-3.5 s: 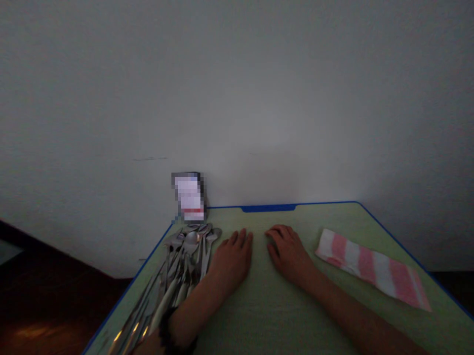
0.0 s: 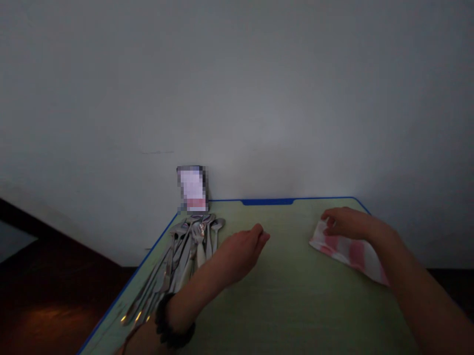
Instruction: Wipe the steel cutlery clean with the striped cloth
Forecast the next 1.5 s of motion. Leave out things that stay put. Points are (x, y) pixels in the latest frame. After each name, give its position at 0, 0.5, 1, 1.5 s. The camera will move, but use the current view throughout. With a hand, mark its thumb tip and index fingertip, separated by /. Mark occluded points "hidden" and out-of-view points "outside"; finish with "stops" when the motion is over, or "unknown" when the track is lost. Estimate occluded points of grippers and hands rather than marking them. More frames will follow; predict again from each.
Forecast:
white-handled steel fork: hidden (275, 250) (280, 236) (281, 237)
pink and white striped cloth: (350, 251) (337, 243) (301, 230) (294, 215)
left hand: (267, 236)/(262, 243) (264, 265)/(264, 260) (276, 247)/(280, 250) (273, 249)/(275, 240)
right hand: (327, 231)/(319, 220) (322, 234)/(320, 221) (309, 205)/(308, 202) (304, 207)/(301, 205)

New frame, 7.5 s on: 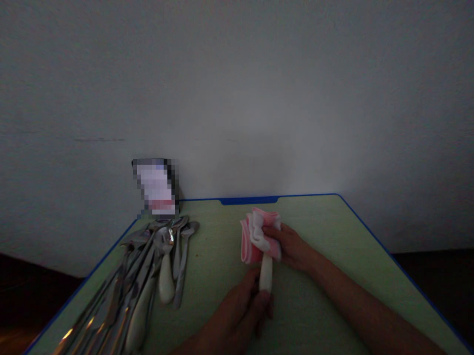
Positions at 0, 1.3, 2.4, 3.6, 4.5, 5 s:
pink and white striped cloth: (260, 236) (259, 235) (259, 236) (266, 227) (264, 233) (269, 220)
left hand: (269, 293)/(274, 289) (268, 293)/(269, 264) (270, 294)/(274, 268) (272, 294)/(272, 318) (274, 301)/(272, 317) (262, 287)/(263, 315)
right hand: (264, 229)/(258, 228) (264, 227)/(258, 227) (262, 228)/(259, 230) (283, 206)/(262, 212) (274, 219)/(271, 239) (280, 210)/(270, 211)

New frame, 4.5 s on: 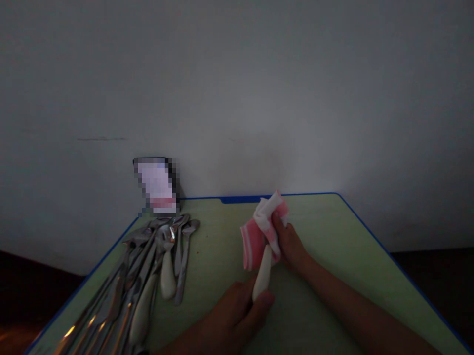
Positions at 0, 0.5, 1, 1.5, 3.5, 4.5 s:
white-handled steel fork: (264, 265) (262, 256) (258, 253) (257, 251) (255, 247) (267, 256)
pink and white striped cloth: (264, 231) (268, 218) (264, 216) (263, 226) (275, 222) (262, 229)
left hand: (273, 295)/(272, 311) (262, 282)/(263, 309) (261, 280)/(261, 305) (263, 278)/(262, 299) (254, 267)/(255, 297) (267, 284)/(271, 310)
right hand: (274, 217)/(271, 236) (280, 208)/(270, 209) (274, 220)/(271, 214) (275, 219)/(268, 218) (278, 209)/(266, 214) (272, 212)/(262, 217)

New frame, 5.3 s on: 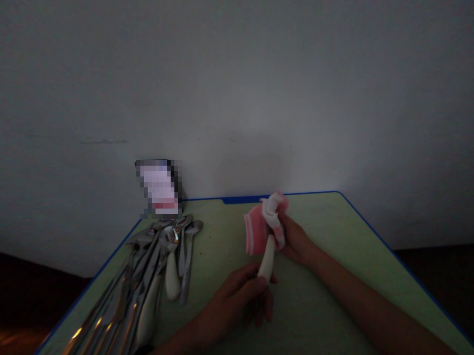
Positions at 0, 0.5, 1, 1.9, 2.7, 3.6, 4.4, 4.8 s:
white-handled steel fork: (269, 252) (272, 249) (268, 254) (269, 257) (268, 255) (267, 254) (262, 243) (265, 245)
pink and white striped cloth: (266, 224) (275, 224) (262, 229) (261, 231) (264, 228) (266, 223) (266, 221) (268, 226)
left hand: (267, 278)/(275, 284) (273, 281)/(277, 283) (269, 273)/(275, 283) (273, 282)/(276, 298) (274, 281)/(272, 297) (269, 277)/(270, 293) (260, 267)/(268, 284) (265, 272)/(268, 289)
right hand: (277, 210)/(267, 214) (277, 207)/(265, 214) (271, 217)/(263, 224) (271, 217)/(264, 227) (271, 217)/(266, 221) (267, 224)/(265, 222) (275, 215)/(270, 211) (279, 214)/(269, 217)

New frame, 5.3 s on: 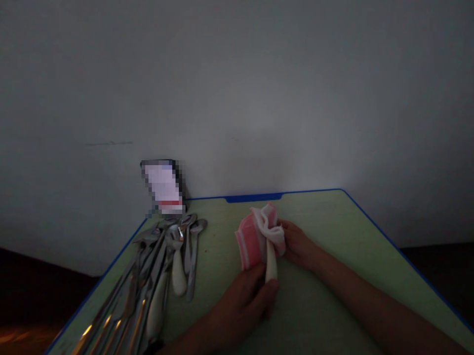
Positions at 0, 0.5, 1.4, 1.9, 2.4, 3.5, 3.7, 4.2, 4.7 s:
pink and white striped cloth: (260, 235) (264, 227) (263, 229) (261, 230) (263, 230) (268, 230) (268, 231) (265, 231) (269, 229)
left hand: (278, 280)/(276, 297) (269, 267)/(272, 296) (274, 271)/(277, 288) (275, 281)/(279, 290) (276, 278)/(279, 298) (286, 298)/(282, 297) (286, 294)/(283, 298) (270, 270)/(277, 296) (284, 289)/(282, 294)
right hand: (267, 232)/(263, 228) (271, 224)/(269, 227) (269, 224)/(265, 226) (270, 222)/(266, 222) (273, 216)/(264, 221) (276, 215)/(274, 223) (273, 217)/(267, 221) (273, 224)/(266, 227) (276, 218)/(271, 222)

